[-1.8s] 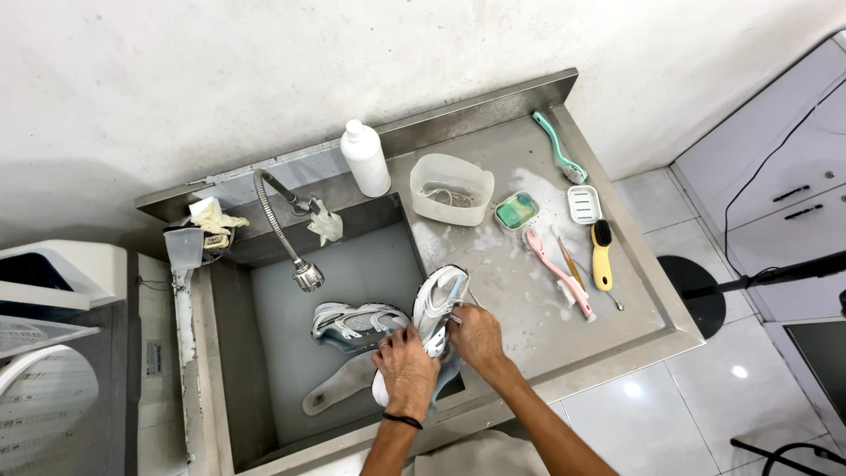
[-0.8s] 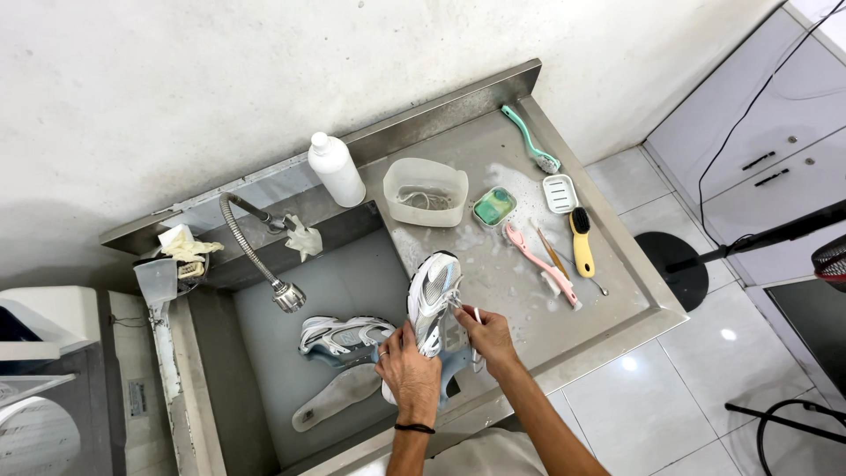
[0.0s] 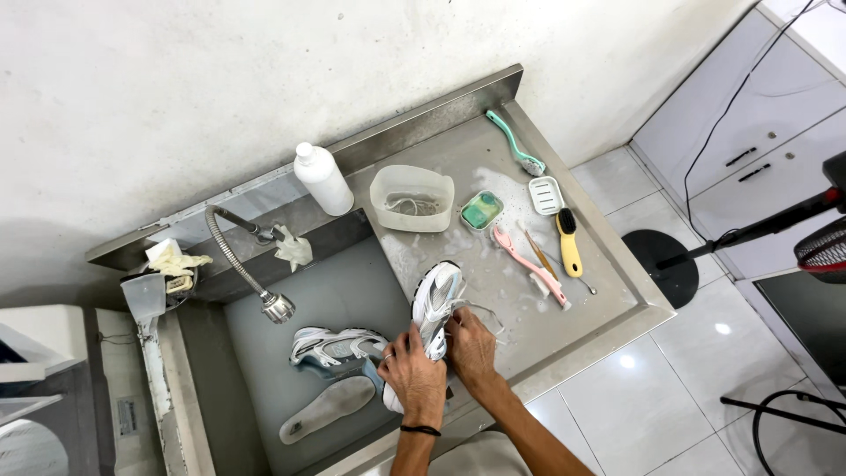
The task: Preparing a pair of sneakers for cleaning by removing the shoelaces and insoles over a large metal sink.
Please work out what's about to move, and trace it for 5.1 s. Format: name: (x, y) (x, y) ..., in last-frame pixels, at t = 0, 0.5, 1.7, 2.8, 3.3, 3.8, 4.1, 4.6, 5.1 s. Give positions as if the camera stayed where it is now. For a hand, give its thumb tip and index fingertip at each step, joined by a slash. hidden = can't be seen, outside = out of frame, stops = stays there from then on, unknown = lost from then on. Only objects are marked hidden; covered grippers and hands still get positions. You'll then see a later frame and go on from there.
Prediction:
white and gray sneaker with blue lining: (430, 315) (429, 326) (433, 348) (465, 339) (465, 339) (465, 339) (465, 339) (460, 326) (460, 308)
white shoelace: (468, 312) (454, 315) (466, 269) (420, 201) (402, 207) (415, 207) (412, 199) stops
gray insole: hidden hidden hidden (470, 375) (470, 375) (470, 375) (470, 375) (463, 352) (456, 329)
left hand: (426, 365)/(413, 327) (419, 369)/(411, 330) (417, 370)/(414, 343) (368, 445)/(374, 443) unknown
right hand: (450, 326)/(450, 326) (446, 321)/(452, 337) (489, 263)/(472, 252) (416, 200)/(414, 200) (398, 219)/(393, 214) (417, 185)/(411, 190) (433, 225)/(425, 223) (469, 358)/(460, 321) (472, 304)/(472, 294)

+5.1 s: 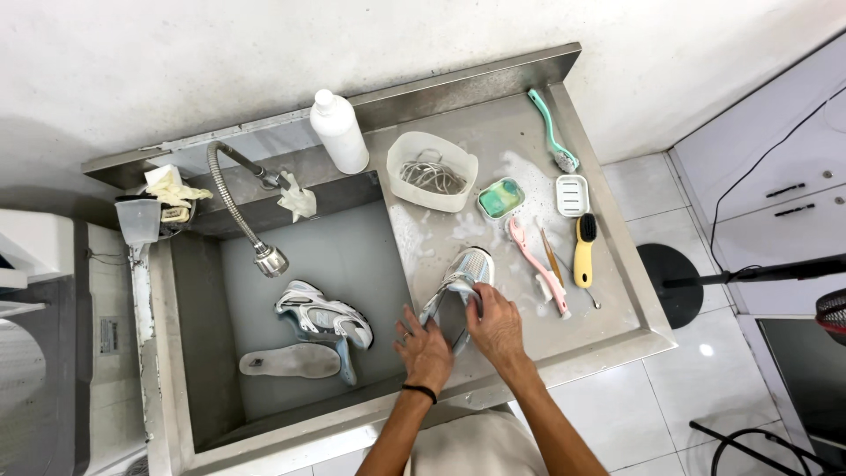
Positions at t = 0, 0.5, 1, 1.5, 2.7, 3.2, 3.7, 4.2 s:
white and gray sneaker with blue lining: (459, 296) (465, 300) (468, 302) (471, 309) (447, 287) (388, 293) (378, 268) (377, 266)
white and gray sneaker with blue lining: (325, 316) (325, 316) (325, 316) (325, 316) (325, 316) (335, 295) stops
gray insole: (451, 319) (453, 318) (457, 321) (461, 318) (279, 345) (295, 315) stops
left hand: (436, 344)/(429, 326) (443, 324)/(432, 330) (458, 341)/(446, 322) (459, 305)/(462, 309) (320, 350)/(293, 356) (321, 285)/(313, 279) (350, 290)/(321, 288) (345, 286)/(340, 292)
right hand: (473, 300)/(475, 291) (479, 305)/(482, 295) (484, 306)/(488, 296) (498, 294)/(500, 287) (438, 314)/(472, 279) (396, 327)/(390, 291) (375, 301)/(357, 274) (378, 291)/(371, 263)

